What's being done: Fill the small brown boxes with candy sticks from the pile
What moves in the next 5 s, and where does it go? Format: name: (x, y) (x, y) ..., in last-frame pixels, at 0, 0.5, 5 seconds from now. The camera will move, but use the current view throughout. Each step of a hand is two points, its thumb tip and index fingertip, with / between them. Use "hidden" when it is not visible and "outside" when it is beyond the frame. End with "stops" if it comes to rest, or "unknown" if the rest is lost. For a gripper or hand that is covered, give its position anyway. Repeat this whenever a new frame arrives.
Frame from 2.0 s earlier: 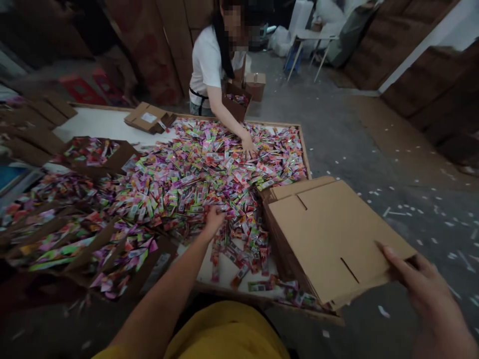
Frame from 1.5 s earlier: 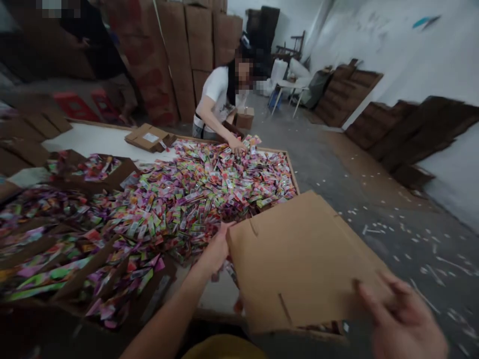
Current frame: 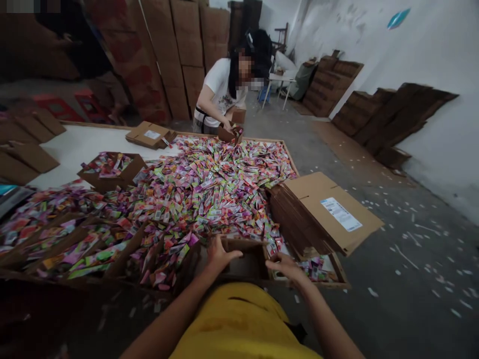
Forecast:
small brown cardboard box: (243, 260) (247, 263) (240, 229)
left hand: (239, 253)/(226, 237) (233, 254)/(234, 248) (241, 232)/(241, 231)
right hand: (265, 263)/(269, 262) (268, 268)/(265, 248) (240, 225)/(239, 217)

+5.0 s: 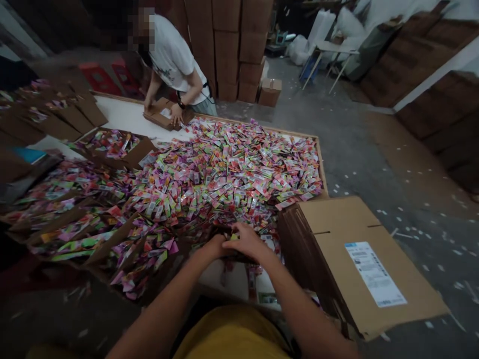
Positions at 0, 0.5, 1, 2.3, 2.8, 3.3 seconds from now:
small brown cardboard box: (231, 245) (236, 251) (230, 254) hidden (193, 272) (193, 272)
left hand: (231, 249)/(231, 248) (209, 260)/(214, 247) (211, 260)/(214, 251) unknown
right hand: (229, 244)/(232, 231) (259, 233)/(261, 231) (237, 254)/(232, 253) unknown

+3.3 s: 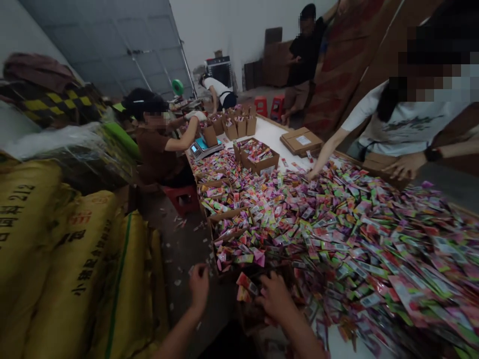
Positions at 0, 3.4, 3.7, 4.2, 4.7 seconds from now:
green wrapped candy stick: hidden (237, 187) (263, 158) hidden hidden
left hand: (207, 259)/(212, 259) (232, 188)/(239, 187) (252, 179)/(260, 171) (232, 232)/(233, 232) unknown
right hand: (263, 297)/(257, 278) (279, 303)/(278, 295) stops

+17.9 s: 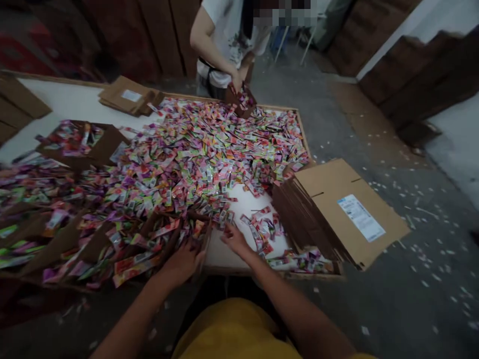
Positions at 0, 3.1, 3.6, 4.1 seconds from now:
small brown cardboard box: (190, 242) (182, 270) stops
brown cardboard box with white label: (350, 209) hidden hidden (270, 246)
left hand: (205, 253)/(202, 253) (256, 250)/(259, 232) unknown

